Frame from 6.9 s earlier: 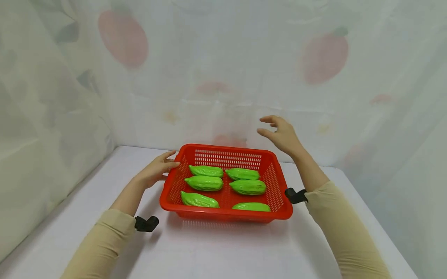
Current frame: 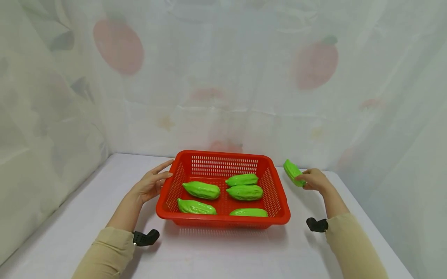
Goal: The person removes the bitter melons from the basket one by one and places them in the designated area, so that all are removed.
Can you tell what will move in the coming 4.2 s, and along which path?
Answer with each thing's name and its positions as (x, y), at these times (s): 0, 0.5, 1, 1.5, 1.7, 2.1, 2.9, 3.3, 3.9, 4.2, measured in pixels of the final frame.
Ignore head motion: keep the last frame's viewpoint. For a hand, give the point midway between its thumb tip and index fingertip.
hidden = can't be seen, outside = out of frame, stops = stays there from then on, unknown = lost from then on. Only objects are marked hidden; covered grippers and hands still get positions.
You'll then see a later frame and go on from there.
green bitter melon: (294, 174) (295, 181) stops
right hand: (295, 178) (297, 187) (297, 189) (297, 190) (296, 190) (296, 190) (299, 176) (297, 166) (287, 147) (272, 139)

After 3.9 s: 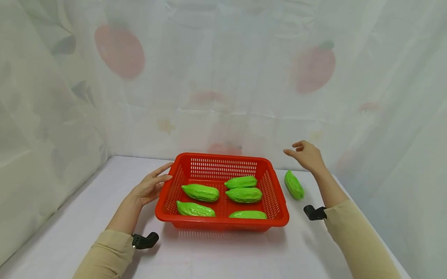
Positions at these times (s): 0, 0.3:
right hand: (285, 149) (271, 141)

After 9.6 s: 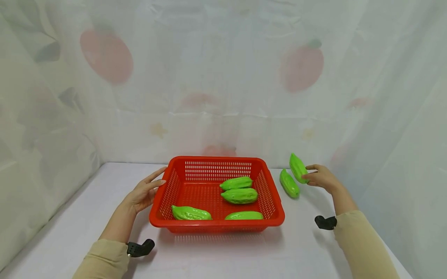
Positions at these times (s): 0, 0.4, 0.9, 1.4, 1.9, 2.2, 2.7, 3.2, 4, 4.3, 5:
green bitter melon: (299, 168) (304, 176) (305, 181) stops
right hand: (300, 173) (305, 180) (308, 186) (308, 186) (308, 186) (307, 187) (308, 186) (311, 177) (290, 159) (278, 160) (241, 174)

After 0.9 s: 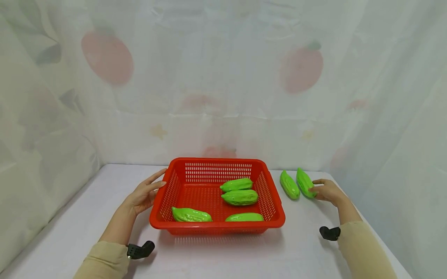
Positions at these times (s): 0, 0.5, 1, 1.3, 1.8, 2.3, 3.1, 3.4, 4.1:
right hand: (308, 187) (308, 188) (308, 188) (308, 188) (308, 188) (311, 178) (290, 160) (278, 161) (241, 175)

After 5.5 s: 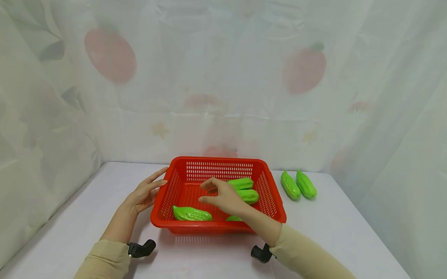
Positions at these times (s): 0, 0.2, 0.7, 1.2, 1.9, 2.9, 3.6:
green bitter melon: (193, 214) (193, 214) (193, 214) (193, 214) (192, 214) (192, 213) (191, 199)
right hand: (194, 195) (194, 197) (193, 203) (195, 211) (198, 217) (194, 216) (193, 203)

